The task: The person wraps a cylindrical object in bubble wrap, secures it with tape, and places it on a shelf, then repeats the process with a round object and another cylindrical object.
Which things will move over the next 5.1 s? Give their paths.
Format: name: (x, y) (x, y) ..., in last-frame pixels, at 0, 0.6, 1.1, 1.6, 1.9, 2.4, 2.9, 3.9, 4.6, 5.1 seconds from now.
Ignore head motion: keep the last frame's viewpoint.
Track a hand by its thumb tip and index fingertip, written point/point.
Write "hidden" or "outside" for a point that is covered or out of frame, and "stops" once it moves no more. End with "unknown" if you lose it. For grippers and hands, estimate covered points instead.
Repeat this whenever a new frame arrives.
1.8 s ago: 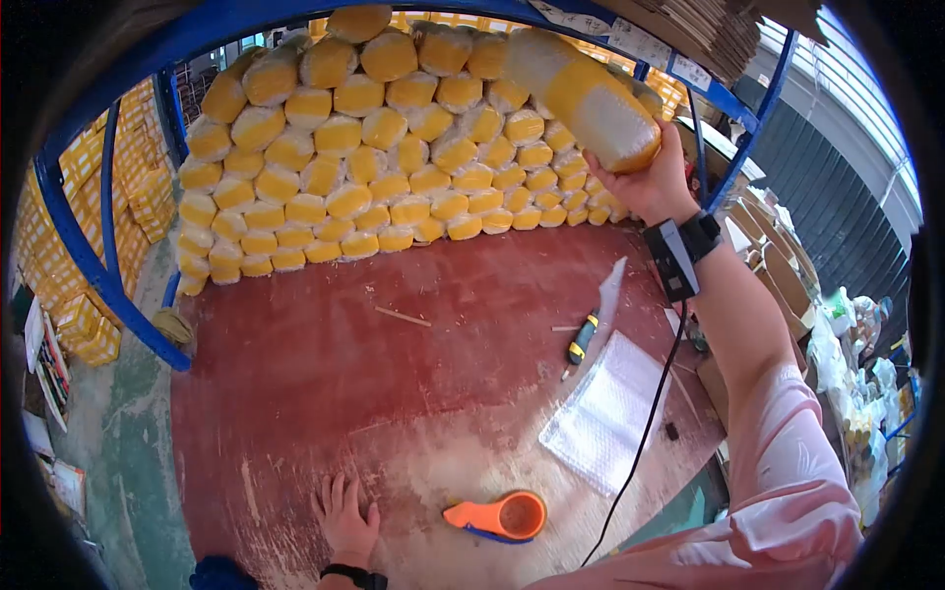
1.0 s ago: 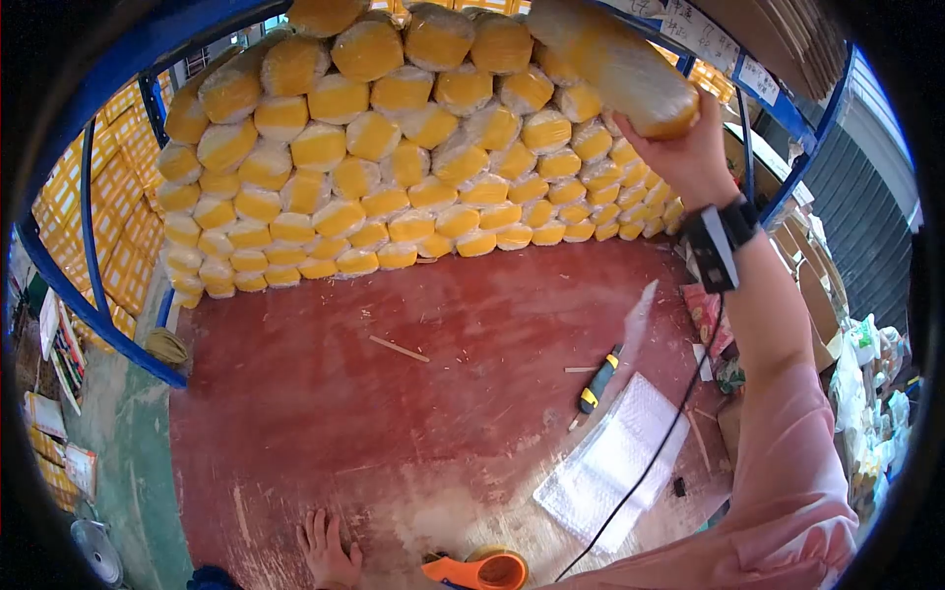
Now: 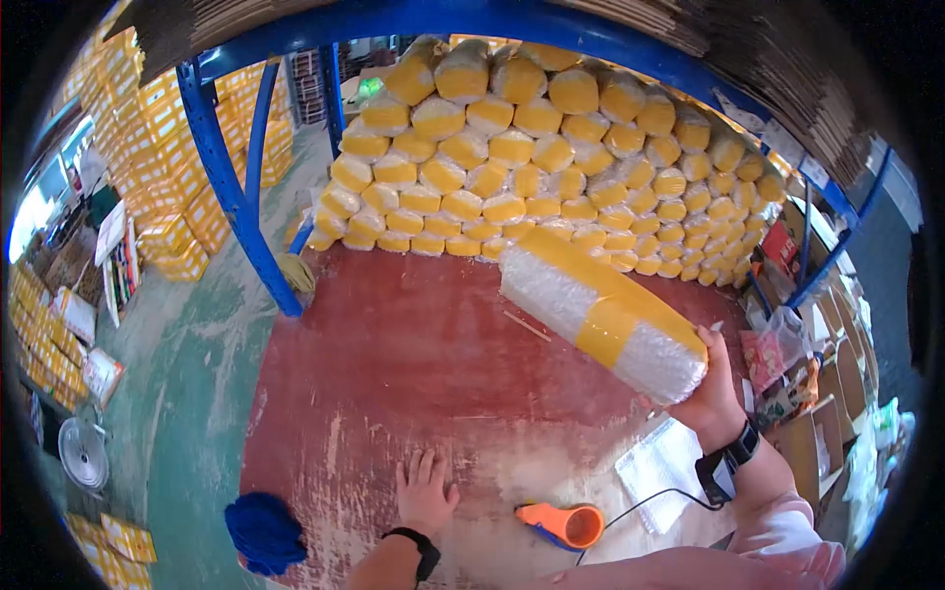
bubble-wrapped cylinder with yellow tape: (605, 317) (557, 320) (716, 231) (726, 168) (707, 163) (587, 322) (559, 328) (810, 394) (811, 284) (818, 220)
left hand: (454, 488)/(443, 460) (449, 493)/(446, 475) (452, 493)/(449, 473) (457, 483)/(454, 459) (453, 489)/(449, 462) (451, 486)/(444, 458) (459, 484)/(452, 458) (574, 512)/(560, 480) (656, 415)/(652, 387) (656, 414)/(652, 388)
right hand: (703, 322)/(660, 318) (672, 367)/(619, 347) (789, 271)/(751, 255) (781, 206)/(752, 191) (764, 198)/(733, 186) (648, 326)/(621, 322) (616, 344)/(587, 338) (827, 432)/(816, 414) (831, 317)/(819, 299) (839, 243)/(827, 230)

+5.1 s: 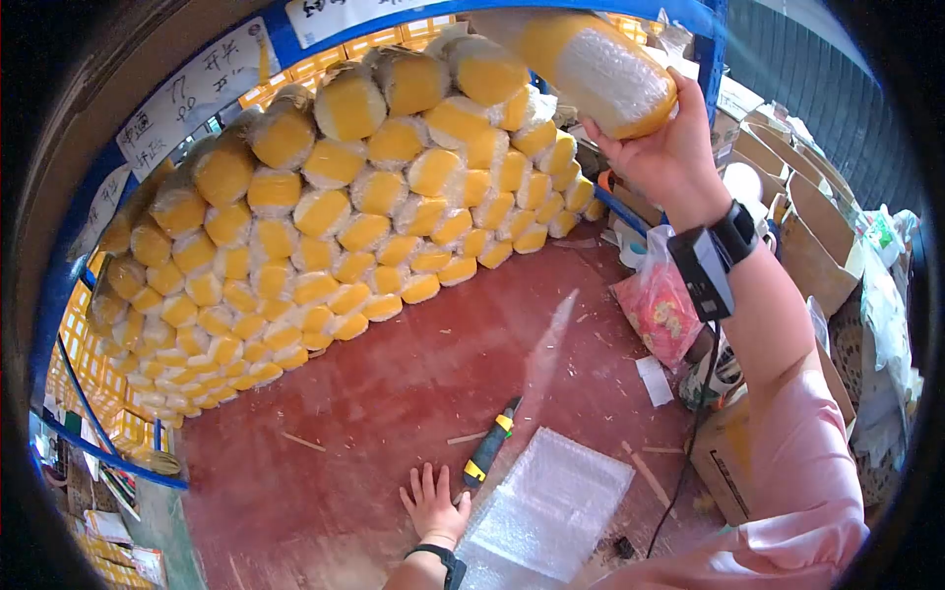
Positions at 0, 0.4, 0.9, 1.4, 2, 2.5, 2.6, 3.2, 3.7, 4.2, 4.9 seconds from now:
bubble-wrapped cylinder with yellow tape: (576, 62) (484, 44) (437, 46) hidden hidden hidden hidden hidden hidden hidden hidden
orange and blue tape dispenser: outside outside outside outside outside outside outside outside outside outside (689, 538)
left hand: (466, 497)/(445, 470) (465, 496)/(444, 470) (464, 496)/(444, 471) (461, 493)/(441, 469) (440, 496)/(431, 476) outside outside outside outside outside (536, 564)/(529, 529)
right hand: (665, 72)/(620, 67) outside/(515, 11) (441, 20)/(468, 2) (483, 86)/(494, 61) (849, 412)/(832, 394) outside outside outside outside outside (688, 570)/(702, 564)

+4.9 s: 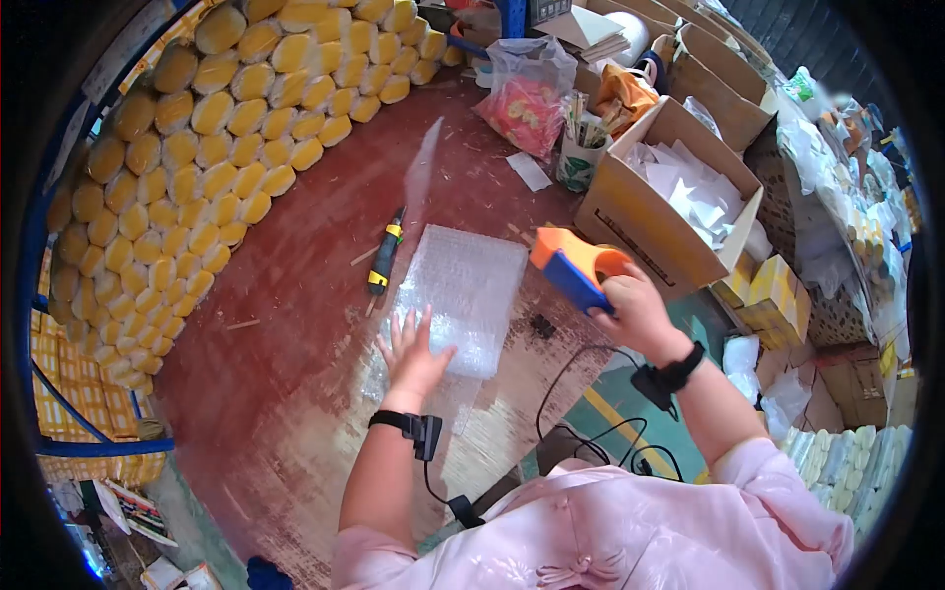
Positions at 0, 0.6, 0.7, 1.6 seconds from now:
orange and blue tape dispenser: (577, 268) (531, 217) (531, 214) (517, 184)
clear bubble wrap sheets: (450, 310) (451, 312) (455, 307) (494, 250)
left hand: (453, 350)/(431, 310) (438, 405)/(408, 367) (440, 399)/(419, 362) (417, 411)/(391, 392)
right hand: (599, 314)/(612, 305) (537, 251)/(544, 238) (538, 245)/(544, 233) (490, 217)/(486, 198)

